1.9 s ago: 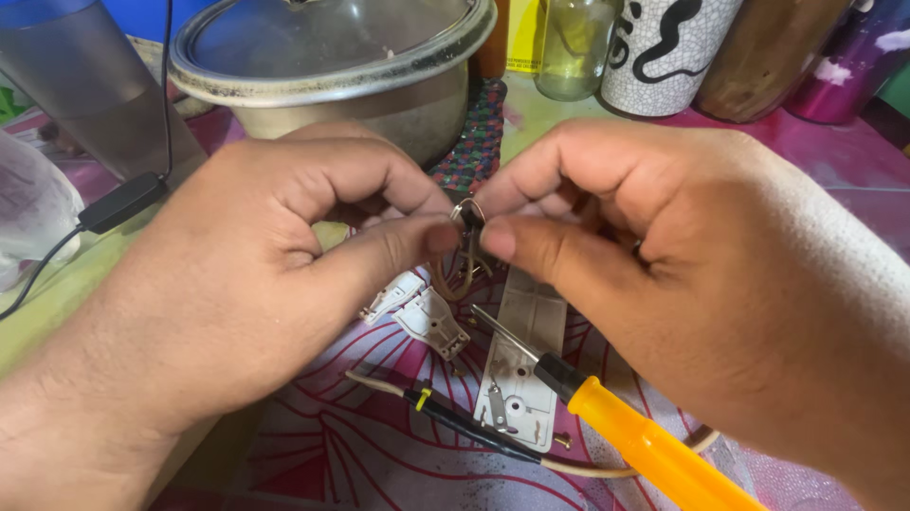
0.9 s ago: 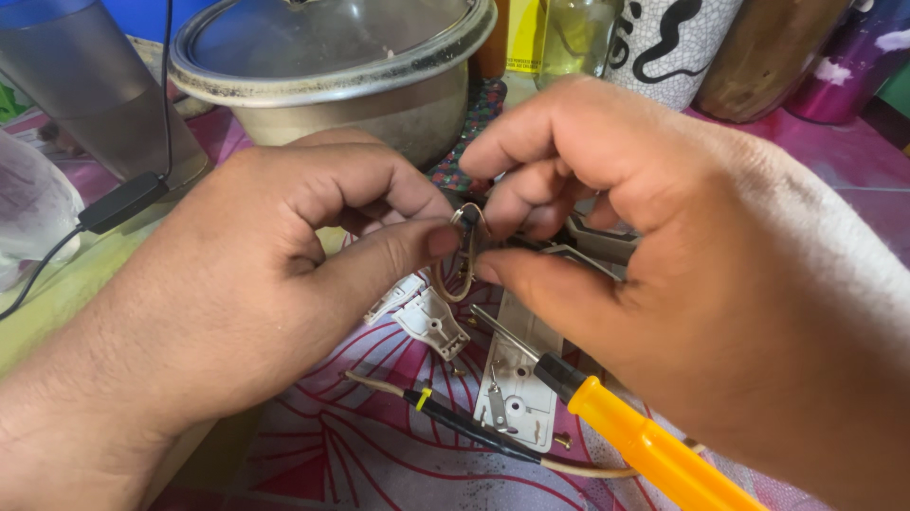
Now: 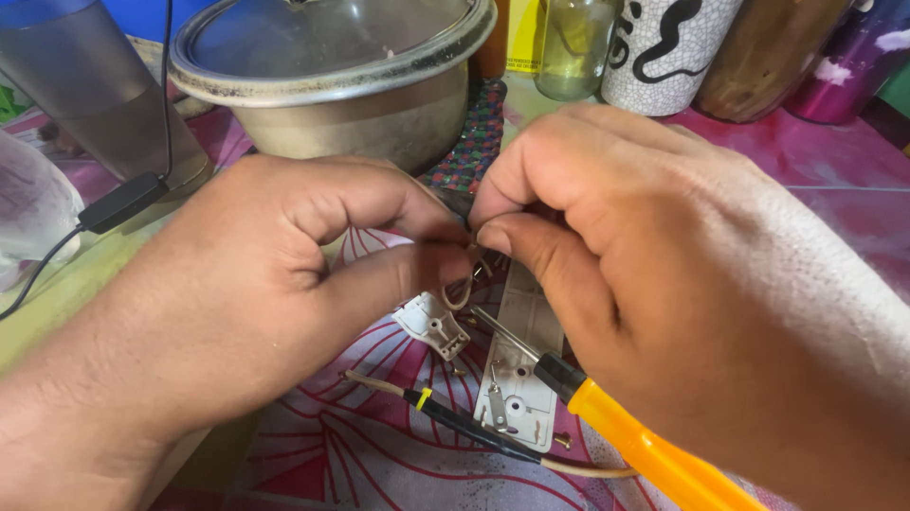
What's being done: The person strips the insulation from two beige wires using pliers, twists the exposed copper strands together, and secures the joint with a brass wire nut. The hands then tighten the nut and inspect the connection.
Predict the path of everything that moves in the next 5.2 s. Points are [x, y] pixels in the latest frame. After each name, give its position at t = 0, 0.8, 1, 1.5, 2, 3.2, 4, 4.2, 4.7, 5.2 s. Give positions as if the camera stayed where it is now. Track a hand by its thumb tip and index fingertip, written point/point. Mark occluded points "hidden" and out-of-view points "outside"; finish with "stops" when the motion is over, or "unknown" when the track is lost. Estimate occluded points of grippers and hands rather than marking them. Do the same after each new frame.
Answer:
beige two-core wire: [456, 301] [448, 292] [441, 293] [397, 264] [480, 260] [397, 281] [441, 216] [442, 228] [442, 238] [462, 215]
black and white long-nose pliers: [588, 254] [588, 254] [588, 254] [588, 254] [588, 254] [588, 254] [588, 254] [588, 254] [580, 230] [531, 204]
left hand: [428, 268]/[457, 250] [429, 272]/[433, 250] [413, 264]/[437, 241] [421, 293]/[464, 265] [457, 286]/[420, 270] [423, 179]/[443, 170] [405, 168]/[410, 109] [421, 184]/[435, 143] [435, 210]/[456, 200] [430, 250]/[464, 233]
right hand: [504, 239]/[512, 219] [473, 254]/[473, 228] [477, 273]/[491, 238] [462, 260]/[531, 255] [481, 223]/[562, 260] [449, 301]/[456, 291] [489, 257]/[468, 242] [528, 269]/[546, 224] [577, 284]/[613, 261] [597, 194]/[571, 248]

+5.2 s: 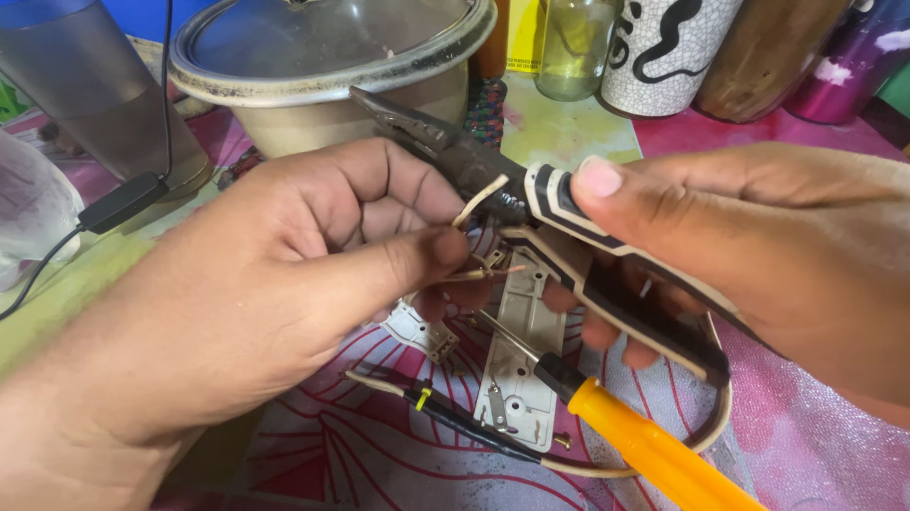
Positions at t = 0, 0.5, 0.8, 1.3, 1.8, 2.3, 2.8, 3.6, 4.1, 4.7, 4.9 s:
beige two-core wire: [464, 217] [450, 207] [434, 200] [441, 205] [447, 205] [437, 254] [435, 248] [440, 247] [456, 239] [460, 218] [482, 244]
black and white long-nose pliers: [533, 206] [533, 178] [537, 172] [517, 175] [504, 175] [490, 171] [480, 172] [482, 174] [470, 187] [477, 172] [496, 181]
left hand: [431, 252]/[465, 235] [422, 242]/[442, 240] [419, 226]/[433, 220] [416, 236]/[428, 226] [425, 231]/[445, 227] [412, 235]/[439, 228] [410, 220]/[425, 209] [422, 217]/[441, 217] [430, 216]/[454, 236] [434, 178]/[486, 217] [449, 194]/[497, 238]
right hand: [599, 196]/[573, 249] [565, 299]/[549, 258] [568, 266]/[560, 249] [553, 267]/[550, 266] [537, 285]/[517, 259] [527, 286]/[535, 277] [517, 282]/[527, 270] [514, 281]/[529, 268] [525, 253]/[568, 220] [539, 251]/[564, 205] [532, 250]/[555, 207]

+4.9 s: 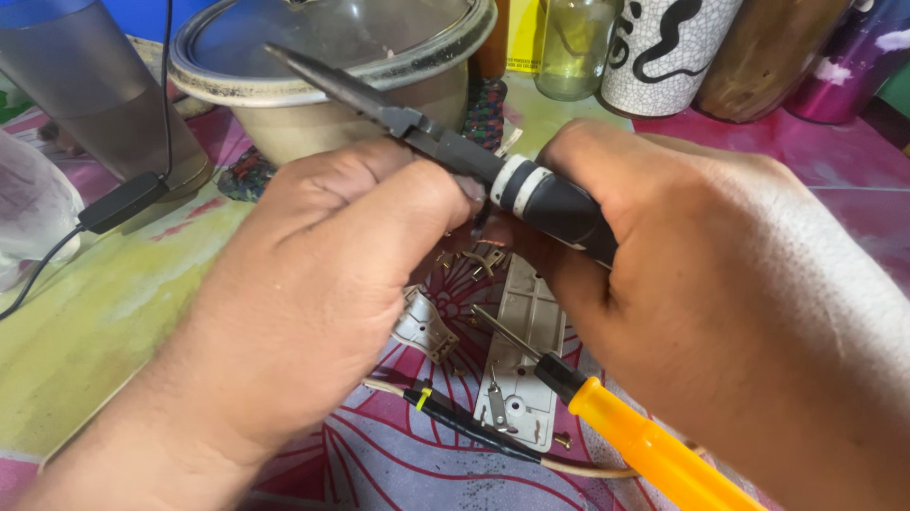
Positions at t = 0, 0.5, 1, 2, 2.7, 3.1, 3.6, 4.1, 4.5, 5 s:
beige two-core wire: [486, 241] [469, 257] [463, 207] [472, 208] [485, 206] [480, 186] [478, 187] [475, 193] [471, 196] [486, 200]
black and white long-nose pliers: [500, 179] [507, 191] [603, 145] [577, 140] [529, 157] [513, 164] [505, 177] [498, 185] [491, 188] [507, 189]
left hand: [454, 191]/[500, 236] [437, 200]/[434, 280] [428, 228]/[444, 279] [437, 244]/[476, 246] [420, 242]/[476, 227] [431, 222]/[467, 220] [430, 223]/[462, 217] [425, 222]/[460, 224] [439, 224]/[454, 224] [456, 217]/[455, 252]
right hand: [535, 248]/[558, 205] [522, 258]/[532, 245] [589, 217]/[617, 221] [568, 236]/[591, 235] [571, 263]/[584, 217] [555, 265]/[576, 225] [541, 266]/[566, 240] [538, 273]/[564, 247] [529, 280]/[571, 255] [534, 272]/[592, 247]

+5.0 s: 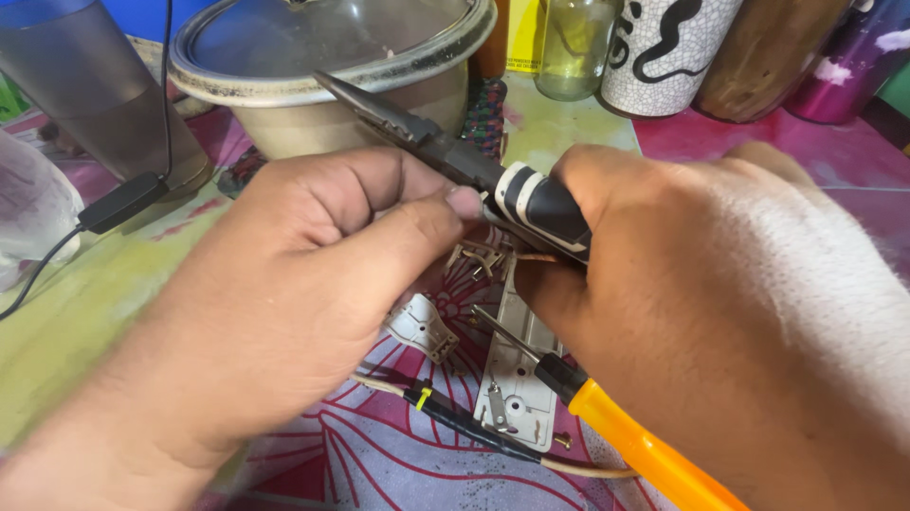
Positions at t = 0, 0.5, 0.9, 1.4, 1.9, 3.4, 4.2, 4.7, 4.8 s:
beige two-core wire: [483, 199] [486, 193] [485, 212] [463, 213] [450, 202] [465, 252] [467, 247] [472, 248] [474, 247]
black and white long-nose pliers: [505, 187] [511, 184] [527, 185] [589, 160] [566, 173] [561, 164] [548, 174] [537, 181] [533, 185]
left hand: [453, 216]/[453, 251] [459, 217]/[462, 236] [467, 234]/[462, 273] [434, 224]/[439, 264] [419, 224]/[456, 244] [423, 266]/[470, 282] [412, 268]/[470, 277] [429, 265]/[481, 270] [430, 264]/[481, 271]
right hand: [532, 271]/[590, 246] [537, 276]/[595, 257] [561, 257]/[601, 252] [585, 238]/[612, 233] [581, 253]/[598, 261] [566, 222]/[572, 171] [563, 240]/[570, 234] [542, 247]/[583, 265] [554, 258]/[596, 279]

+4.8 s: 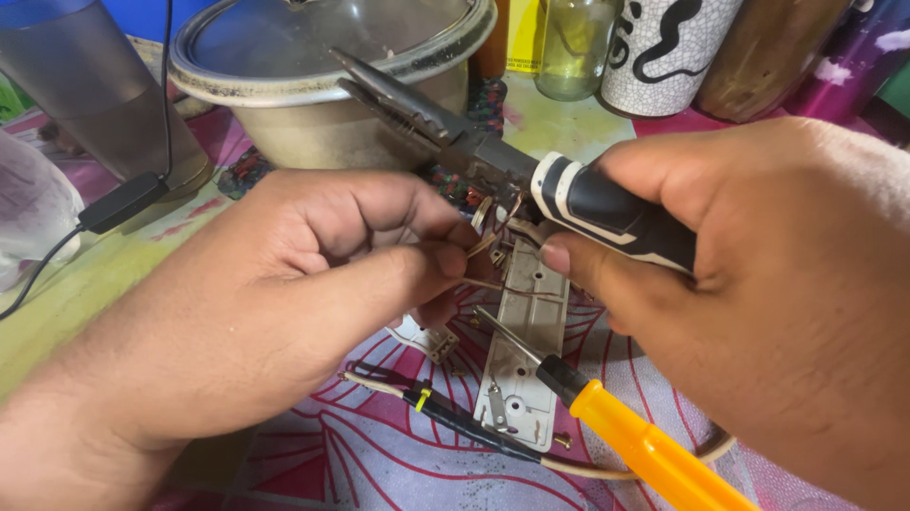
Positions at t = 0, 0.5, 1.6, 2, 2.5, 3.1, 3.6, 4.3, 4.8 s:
beige two-core wire: [478, 247] [482, 214] [473, 236] [447, 212] [427, 188] [413, 167] [384, 143] [392, 162] [392, 154]
black and white long-nose pliers: [536, 185] [533, 185] [585, 158] [588, 155] [593, 192] [584, 238] [609, 230] [592, 265] [598, 263]
left hand: [434, 264]/[485, 271] [436, 249]/[474, 260] [452, 274]/[499, 290] [436, 251]/[473, 260] [423, 223]/[462, 224] [432, 199]/[452, 202] [403, 168]/[418, 193] [414, 188]/[422, 195] [407, 180]/[414, 191]
right hand: [558, 258]/[600, 279] [569, 260]/[602, 281] [603, 216]/[625, 213] [607, 228]/[660, 238] [588, 259]/[645, 255] [558, 295]/[617, 245] [602, 285]/[637, 221] [578, 318]/[609, 261] [574, 308]/[611, 248]

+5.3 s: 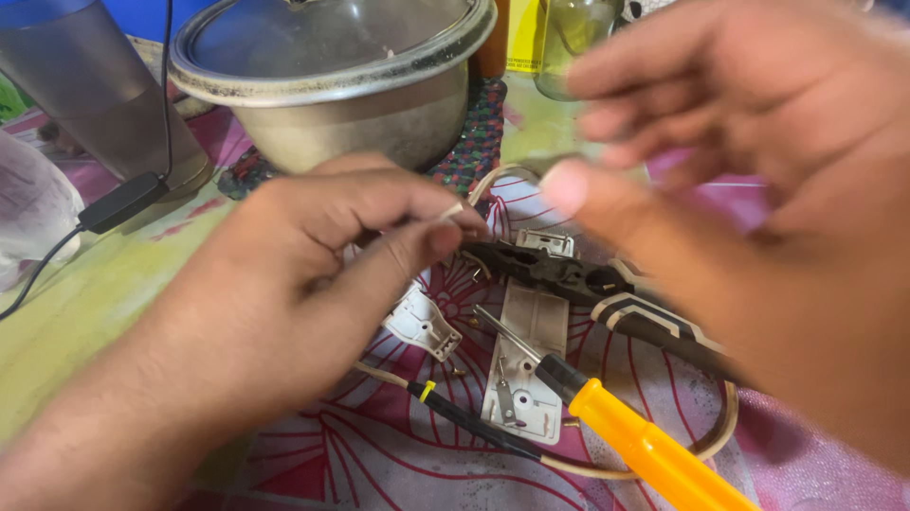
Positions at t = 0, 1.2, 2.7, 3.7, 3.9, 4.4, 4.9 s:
beige two-core wire: [451, 213] [476, 212] [486, 188] [483, 239] [496, 228] [485, 223] [474, 228]
left hand: [435, 234]/[465, 227] [425, 245]/[461, 213] [421, 241]/[494, 211] [487, 266]/[474, 227] [440, 252]/[472, 216] [419, 259]/[473, 224] [489, 288]/[467, 257]
right hand: [557, 200]/[581, 109] [492, 230]/[516, 201] [486, 214]/[530, 210] [499, 222]/[545, 233] [484, 265]/[528, 219] [510, 255]/[515, 229] [503, 264]/[519, 267]

